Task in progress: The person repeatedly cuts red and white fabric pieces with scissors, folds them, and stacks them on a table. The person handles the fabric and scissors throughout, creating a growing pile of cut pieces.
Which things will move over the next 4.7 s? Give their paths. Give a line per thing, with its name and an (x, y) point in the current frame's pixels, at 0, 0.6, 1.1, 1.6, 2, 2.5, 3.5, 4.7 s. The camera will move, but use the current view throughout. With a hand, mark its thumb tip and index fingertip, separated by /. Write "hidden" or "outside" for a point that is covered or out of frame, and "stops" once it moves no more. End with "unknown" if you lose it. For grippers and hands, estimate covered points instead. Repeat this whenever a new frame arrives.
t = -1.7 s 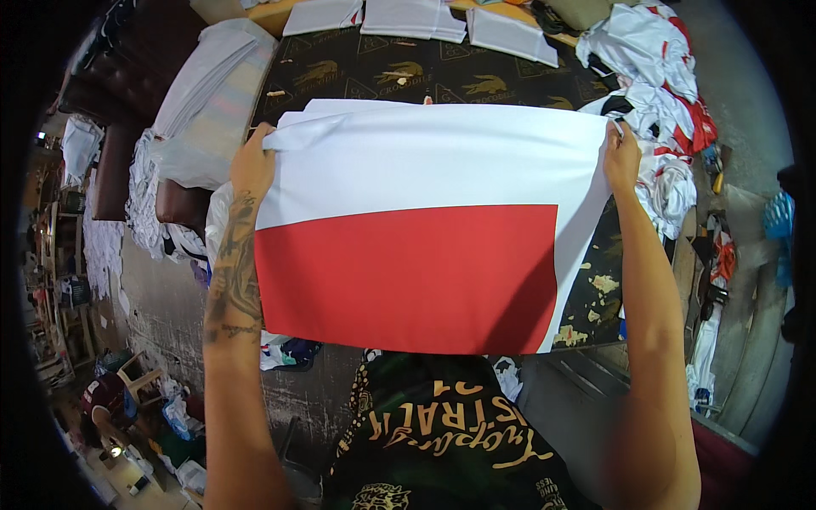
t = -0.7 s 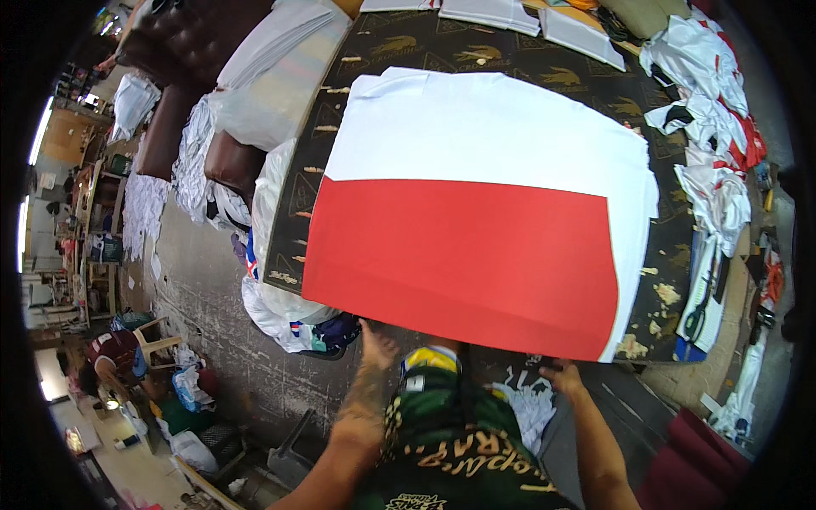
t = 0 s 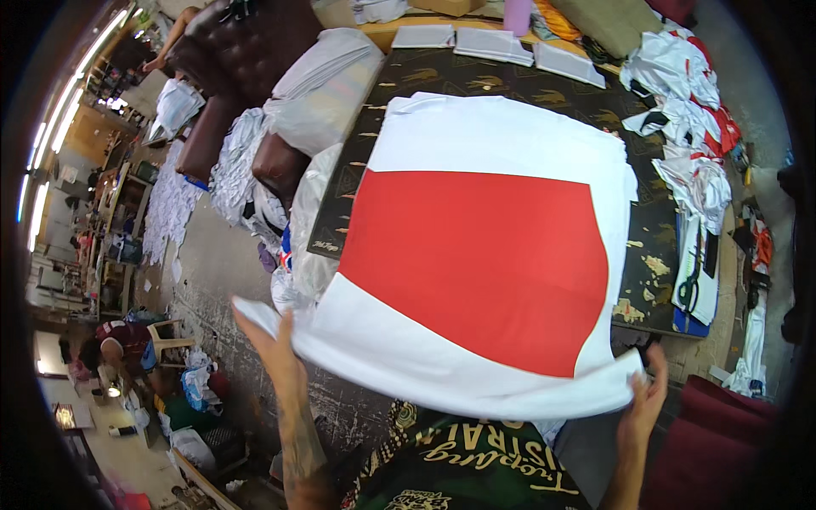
red and white fabric panel: (472, 261) (507, 197) (504, 205) (514, 187) (513, 193) (495, 193) (494, 195) (529, 193)
left hand: (284, 309)/(262, 293) (394, 118)/(386, 116) (412, 111)/(401, 107) (505, 163)/(506, 138) (585, 235)/(587, 196) (358, 227)/(336, 224) (341, 225)/(331, 219) (589, 221)/(603, 204)
right hand: (636, 373)/(643, 356) (639, 174)/(642, 189) (622, 174)/(627, 187) (618, 238)/(624, 239) (598, 302)/(608, 310) (604, 295)/(613, 306) (632, 292)/(632, 296) (584, 300)/(588, 291)

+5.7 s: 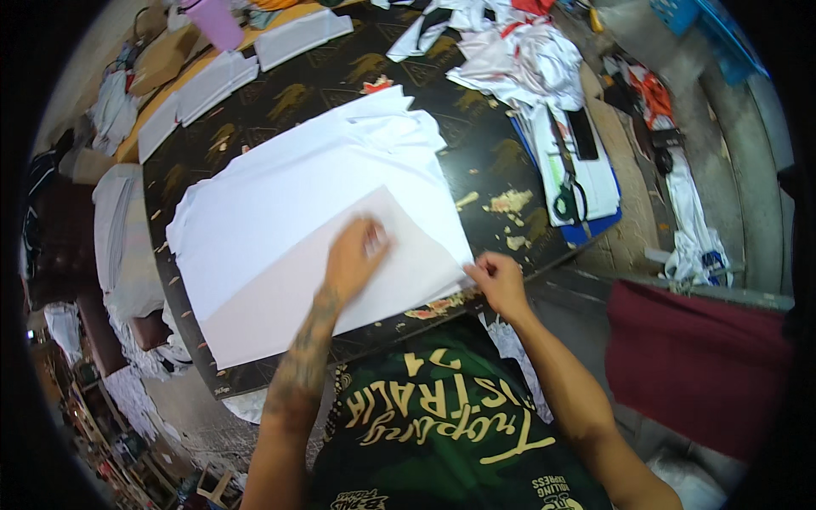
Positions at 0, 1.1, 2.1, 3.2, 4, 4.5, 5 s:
red and white fabric panel: (319, 236) (331, 239) (343, 240) (321, 244) (315, 246) (315, 254) (302, 260)
large green-handled scissors: (567, 181) (565, 172) (479, 326) (442, 265) (457, 182) (426, 163) (377, 193)
left hand: (386, 248)/(376, 235) (437, 302)/(432, 292) (445, 304)/(440, 295) (440, 320)/(438, 308) (405, 241)/(393, 218) (410, 243)/(395, 220) (415, 240)/(398, 219)
right hand: (464, 264)/(478, 276) (560, 203)/(573, 188) (466, 364)/(469, 353) (443, 314)/(464, 317) (495, 200)/(502, 191) (470, 172)/(472, 143) (420, 201)/(429, 164)

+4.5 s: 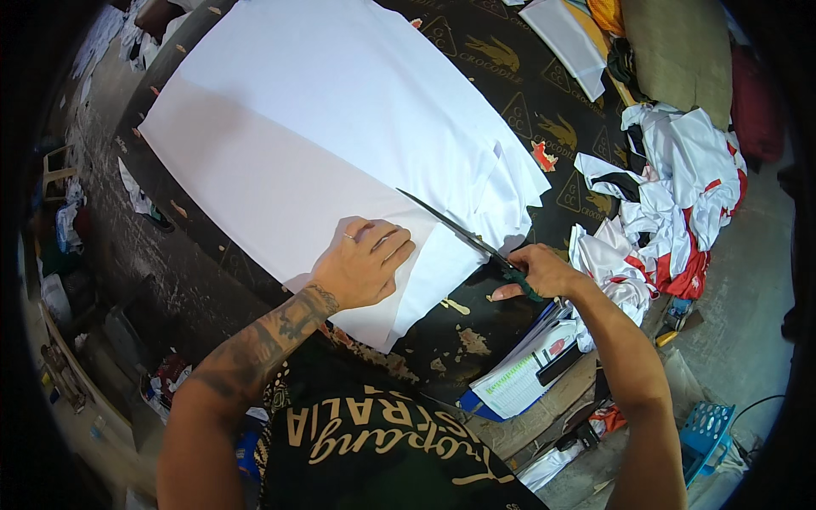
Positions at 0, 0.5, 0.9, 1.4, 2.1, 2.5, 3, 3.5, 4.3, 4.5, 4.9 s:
red and white fabric panel: (325, 166) (311, 152) (298, 149) (291, 146) (285, 165) (268, 187) (291, 176) (208, 201) (198, 115) (238, 107) hidden
large green-handled scissors: (482, 246) (428, 210) (382, 178) (314, 134) (234, 102) (499, 188) (471, 313) (478, 324) stops
white fabric offcut: hidden hidden hidden hidden (298, 37) (396, 97) hidden hidden hidden hidden hidden
left hand: (390, 271)/(407, 244) (397, 275)/(410, 248) (403, 285)/(419, 256) (410, 286)/(422, 252) (404, 282)/(419, 256) (383, 72)/(370, 25) (366, 338)/(374, 319) (226, 257)/(231, 257) (195, 120)/(175, 102) (216, 122)/(204, 98) unknown
right hand: (492, 300)/(519, 282) (443, 269)/(484, 253) (395, 232)/(447, 219) (325, 192)/(377, 176) (232, 147)/(284, 135) (456, 209)/(474, 226) (457, 347)/(471, 344) (352, 283)/(345, 262) (282, 85)/(296, 56) (364, 134)/(413, 115) (346, 148)/(399, 132)

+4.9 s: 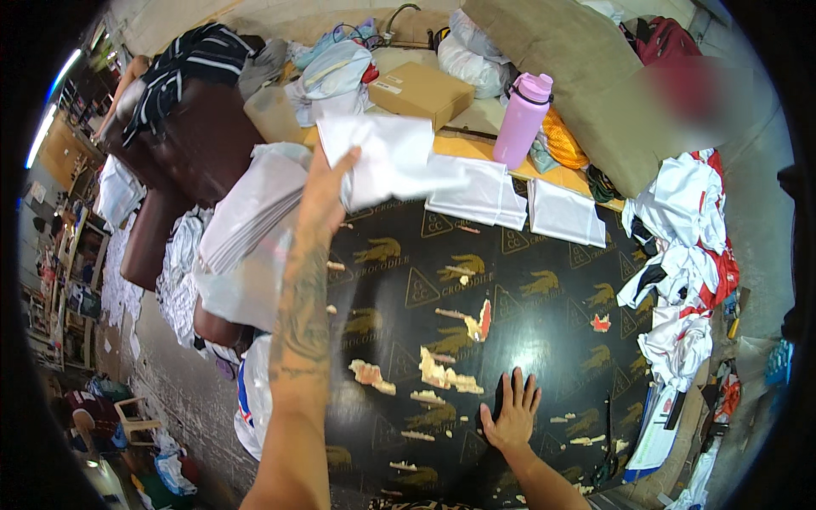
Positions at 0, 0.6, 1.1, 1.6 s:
red and white fabric panel: (383, 159) (387, 162) (400, 163) (400, 163)
crumpled red and white fabric: (682, 249) (682, 249) (693, 262) (695, 232)
left hand: (359, 154)/(345, 133) (387, 196)/(385, 176) (479, 338)/(469, 305) (474, 339)/(467, 304)
right hand: (483, 405)/(508, 375) (477, 409)/(503, 379) (683, 265)/(683, 266) (656, 289)/(656, 281)

